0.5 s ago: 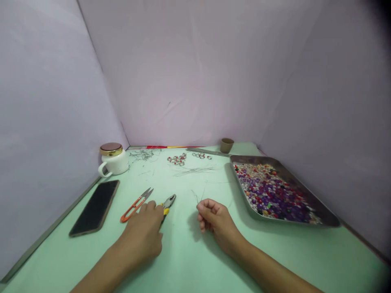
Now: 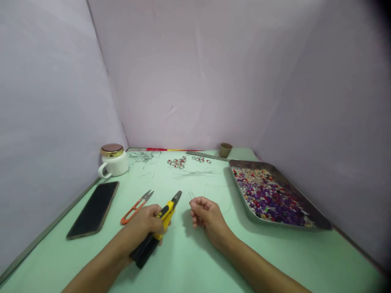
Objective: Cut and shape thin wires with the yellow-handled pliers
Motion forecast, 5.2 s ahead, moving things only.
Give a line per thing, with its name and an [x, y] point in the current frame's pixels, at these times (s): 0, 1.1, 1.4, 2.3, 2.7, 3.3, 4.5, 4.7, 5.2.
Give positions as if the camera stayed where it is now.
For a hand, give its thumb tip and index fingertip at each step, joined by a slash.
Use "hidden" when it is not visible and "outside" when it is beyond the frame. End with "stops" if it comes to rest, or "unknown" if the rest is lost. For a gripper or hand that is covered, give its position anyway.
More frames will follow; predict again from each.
yellow and black pliers: hidden [168, 229] [166, 229] [169, 225] [153, 208] [173, 225] [171, 222] stops
right hand: [191, 203]/[193, 207] [193, 206]/[195, 210] [193, 207]/[196, 211] [196, 206]/[198, 209] [197, 208]/[199, 210] [198, 206]/[199, 210] [200, 207]/[202, 211] [199, 206]/[203, 212] [197, 207]/[200, 213]

